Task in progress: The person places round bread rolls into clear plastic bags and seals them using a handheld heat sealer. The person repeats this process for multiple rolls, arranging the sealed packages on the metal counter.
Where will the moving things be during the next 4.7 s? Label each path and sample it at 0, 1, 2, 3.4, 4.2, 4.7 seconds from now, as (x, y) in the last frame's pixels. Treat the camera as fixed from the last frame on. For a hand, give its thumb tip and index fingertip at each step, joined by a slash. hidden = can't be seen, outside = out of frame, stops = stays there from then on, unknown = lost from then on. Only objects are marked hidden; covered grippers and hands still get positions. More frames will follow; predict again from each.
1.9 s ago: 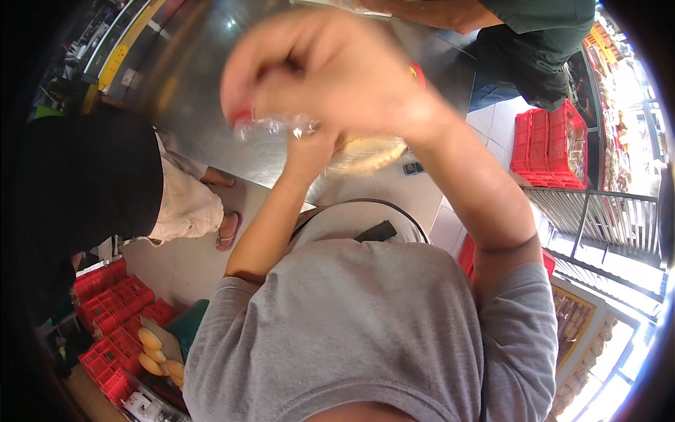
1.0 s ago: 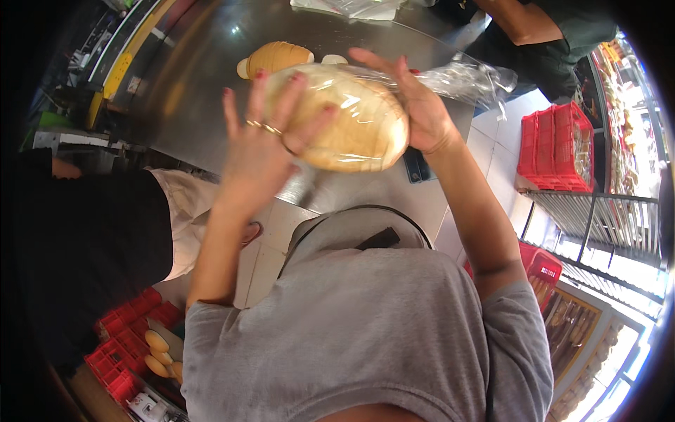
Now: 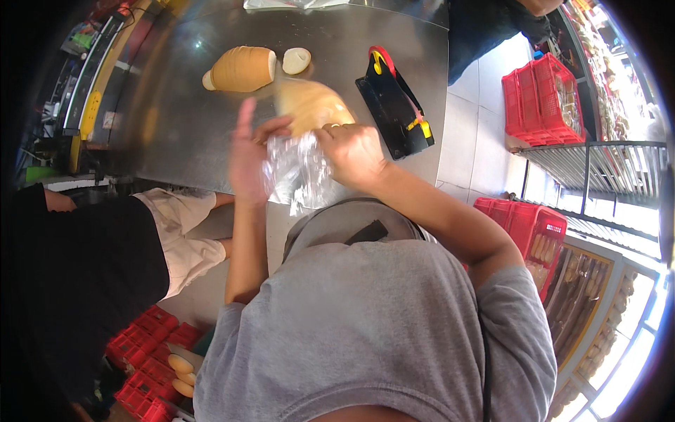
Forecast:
sliced bread loaf in clear bag: (313, 109) (342, 127) (291, 150) (352, 160) (340, 164) (305, 125)
left hand: (252, 141)/(271, 109) (393, 138)/(390, 125) (276, 161)/(278, 160) (361, 183)/(359, 160) (365, 173)/(358, 158) (277, 88)/(287, 96)
right hand: (329, 139)/(328, 131) (410, 120)/(412, 126) (406, 121)/(391, 92) stops

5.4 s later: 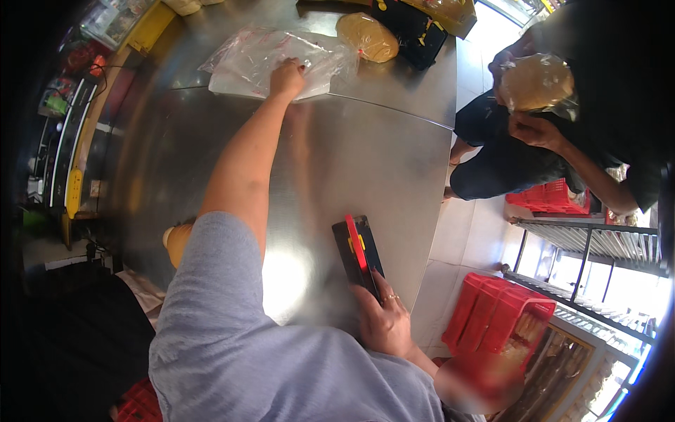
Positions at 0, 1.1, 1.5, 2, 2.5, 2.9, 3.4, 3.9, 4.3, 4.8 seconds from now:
sliced round bread loaf: (178, 244) (178, 244) (178, 244) (178, 244) (178, 244) (178, 244) (178, 244) (192, 255) (203, 244) (234, 256)
clear plastic bag: (272, 58) (271, 383) (280, 398) (262, 416) (243, 400) (230, 418) (247, 377) (228, 365) stops
left hand: (298, 67)/(293, 59) (317, 325)/(315, 326) (301, 319)/(299, 304) (281, 322)/(284, 322) (276, 325)/(282, 330) (243, 344)/(249, 344) (250, 275)/(245, 273) (243, 260)/(238, 259) (165, 230)/(167, 229) (201, 216)/(204, 210)
right hand: (369, 307)/(353, 286) (330, 273)/(327, 253) (314, 319)/(309, 301) (303, 329)/(300, 313) (283, 326)/(288, 331) (285, 331)/(284, 333) (319, 290)/(316, 276) (260, 257)/(258, 252) (235, 249)/(247, 246) (276, 270)/(284, 261)

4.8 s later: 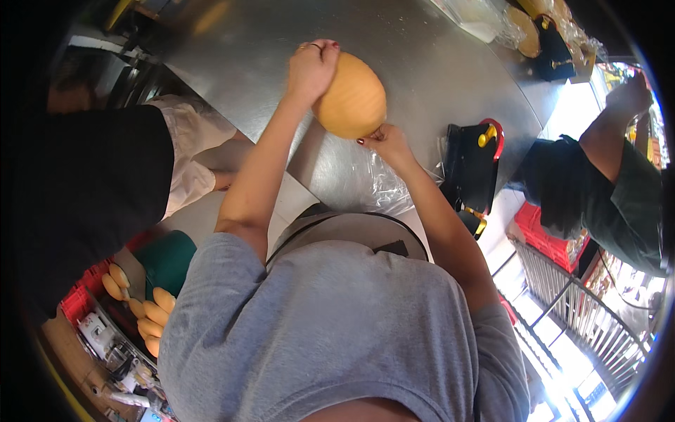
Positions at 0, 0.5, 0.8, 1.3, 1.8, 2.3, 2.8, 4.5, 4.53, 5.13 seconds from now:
sliced round bread loaf: (349, 96) (399, 130) (394, 130) (383, 140) (380, 134) (382, 134) (390, 132) (410, 268) (441, 280) (465, 273)
clear plastic bag: (385, 181) (416, 205) (459, 289) (382, 148) (395, 136) (377, 150) (356, 149) (460, 262) (456, 262) (464, 260)
left hand: (335, 45)/(331, 44) (408, 121)/(411, 91) (407, 120)/(392, 62) (407, 127)/(379, 56) (294, 78)/(350, 84) (278, 81)/(289, 78) (328, 126)/(350, 118) (439, 217)/(439, 201) (436, 244)/(436, 227) (456, 188)/(460, 142)
right hand: (356, 139)/(364, 137) (430, 212)/(432, 185) (436, 215)/(427, 201) (385, 108)/(391, 91) (376, 114)/(383, 90) (382, 113)/(385, 94) (402, 106)/(397, 97) (546, 109)/(541, 108) (557, 137)/(553, 140) (405, 270)/(424, 5)

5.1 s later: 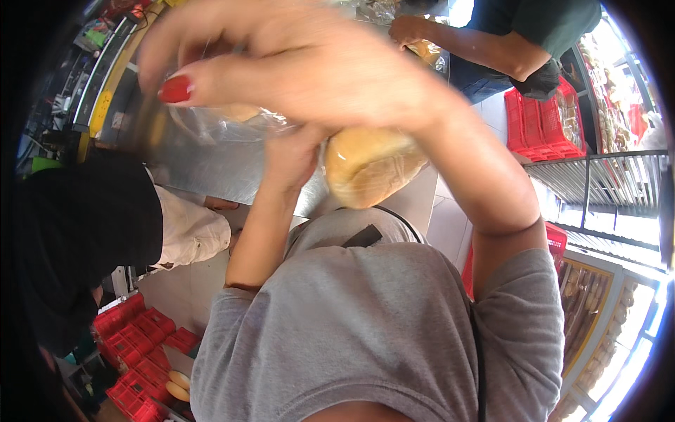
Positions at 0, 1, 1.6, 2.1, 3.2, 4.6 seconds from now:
sliced round bread loaf: (371, 165) (337, 107) (310, 128) (314, 139) (357, 168) outside
clear plastic bag: (343, 148) (369, 104) (315, 145) (315, 143) (362, 166) outside
left hand: (333, 118)/(320, 90) (384, 233)/(402, 209) (232, 155)/(269, 127) (262, 152)/(304, 136) (398, 161)/(389, 157) (318, 14)/(311, 15)
right hand: (181, 131)/(156, 65) (414, 65)/(386, 51) (339, 148)/(318, 105) (355, 136)/(358, 115) (427, 140)/(432, 141) (407, 138)/(389, 113)

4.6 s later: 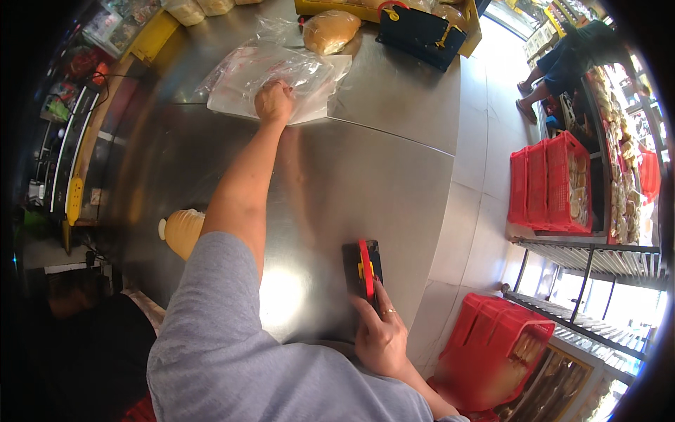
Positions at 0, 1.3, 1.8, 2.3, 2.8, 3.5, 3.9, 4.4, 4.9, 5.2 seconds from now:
sliced round bread loaf: hidden hidden (183, 289) (183, 289) (183, 289) (183, 289) (183, 289) (210, 284) (231, 321) (233, 328)
clear plastic bag: (276, 74) (342, 248) (329, 322) (335, 343) (305, 338) (262, 341) (274, 330) (274, 330) (278, 348) outside
left hand: (293, 89)/(285, 89) (342, 299)/(339, 296) (287, 370)/(281, 372) (305, 367)/(298, 364) (269, 358)/(270, 354) (204, 344)/(216, 352) (143, 280)/(148, 274) (182, 249)/(186, 244) (253, 312)/(230, 291) (242, 312)/(209, 277)
right hand: (371, 322)/(353, 297) (322, 279)/(358, 213) (298, 324)/(292, 329) (317, 367)/(316, 377) (271, 346)/(280, 346) (235, 345)/(240, 353) (277, 311)/(281, 293) (240, 311)/(251, 299) (322, 342)/(321, 334) outside/(217, 421)

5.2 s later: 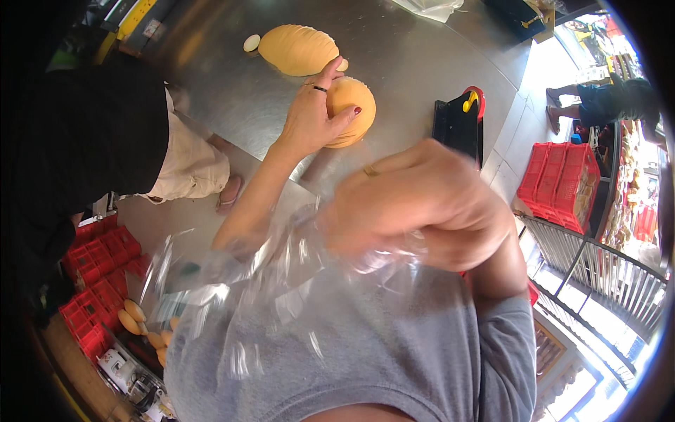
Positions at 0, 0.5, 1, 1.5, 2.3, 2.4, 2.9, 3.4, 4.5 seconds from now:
sliced round bread loaf: (348, 111) (337, 126) (334, 131) (334, 129) (362, 123) (366, 125) (374, 108) (384, 195) (425, 176)
clear plastic bag: (269, 290) (275, 131) (289, 127) (286, 135) (358, 111) (372, 113) (368, 109) (393, 160) (448, 141)
left hand: (356, 106)/(341, 61) (349, 122)/(316, 66) (226, 122)/(268, 107) (219, 133)/(226, 128) (318, 105)/(315, 104) (322, 104)/(328, 103) (355, 81)/(396, 81) (399, 163)/(423, 146) (466, 152)/(478, 134)
right hand: (361, 196)/(330, 180) (330, 110)/(326, 97) (335, 105)/(326, 97) (330, 109)/(325, 98) (397, 102)/(386, 94) (396, 110)/(385, 103) (439, 80)/(438, 69) (418, 102)/(418, 79) (410, 182)/(428, 140)

